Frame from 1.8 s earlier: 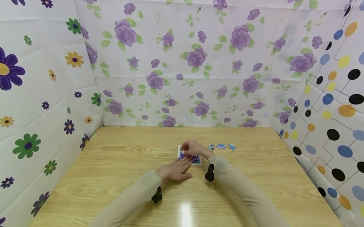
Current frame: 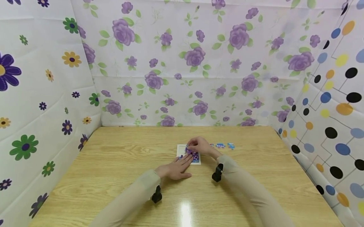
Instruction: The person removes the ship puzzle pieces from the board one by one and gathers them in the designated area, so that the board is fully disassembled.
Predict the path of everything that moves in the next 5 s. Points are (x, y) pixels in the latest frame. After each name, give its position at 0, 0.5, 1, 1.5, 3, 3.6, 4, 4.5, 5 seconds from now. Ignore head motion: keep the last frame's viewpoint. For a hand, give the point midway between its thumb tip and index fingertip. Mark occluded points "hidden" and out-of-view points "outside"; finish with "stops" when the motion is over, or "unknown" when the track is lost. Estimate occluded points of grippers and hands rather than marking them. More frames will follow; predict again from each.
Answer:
dark purple puzzle piece: (188, 151) (193, 151) (198, 151) (205, 153) (214, 157) stops
right hand: (185, 146) (190, 145) (195, 146) (201, 150) (209, 153) (208, 151) (206, 145) (201, 145) (195, 145)

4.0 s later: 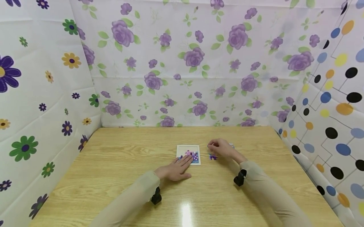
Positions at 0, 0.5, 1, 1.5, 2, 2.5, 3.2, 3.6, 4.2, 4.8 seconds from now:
pink puzzle piece: (188, 153) (188, 153) (188, 153) (188, 153) (188, 153) (189, 154) (188, 153) (189, 153) (191, 151) (198, 151)
right hand: (205, 146) (201, 146) (195, 145) (187, 148) (186, 150) (186, 151) (187, 149) (185, 147) (188, 146) (195, 145)

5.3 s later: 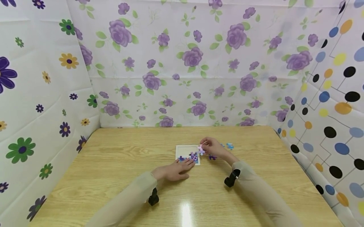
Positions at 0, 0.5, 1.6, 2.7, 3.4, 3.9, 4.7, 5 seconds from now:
pink puzzle piece: (201, 150) (208, 150) (219, 152) (222, 155) stops
right hand: (198, 144) (205, 144) (216, 148) (218, 151) (219, 152) (218, 148) (208, 144) (202, 145)

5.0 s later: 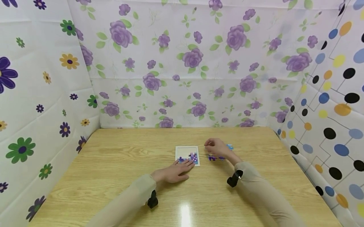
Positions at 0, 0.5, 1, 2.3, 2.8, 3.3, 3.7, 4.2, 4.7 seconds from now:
purple patterned puzzle piece: (193, 154) (193, 154) (193, 154) (193, 153) (200, 152) (209, 152) (214, 153) (221, 154) (227, 154)
right hand: (202, 145) (195, 146) (191, 148) (191, 150) (197, 149) (206, 148) (211, 149) (217, 149) (222, 148)

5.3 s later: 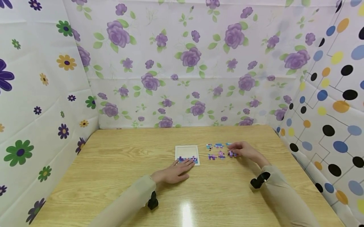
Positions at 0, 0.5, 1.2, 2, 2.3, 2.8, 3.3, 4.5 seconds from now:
right hand: (227, 148) (228, 151) (227, 152) (222, 147) (215, 147) (206, 148) (195, 149) (177, 156)

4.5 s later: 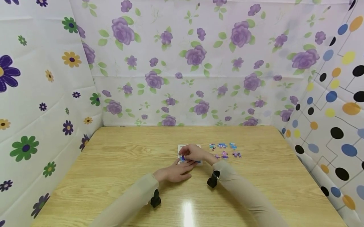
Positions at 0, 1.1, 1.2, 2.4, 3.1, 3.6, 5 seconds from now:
blue corner puzzle piece: (183, 158) (182, 158) (182, 158) (190, 151) (198, 153) (202, 156) (216, 157)
right hand: (180, 155) (180, 155) (179, 155) (186, 146) (194, 148) (198, 150) (212, 151)

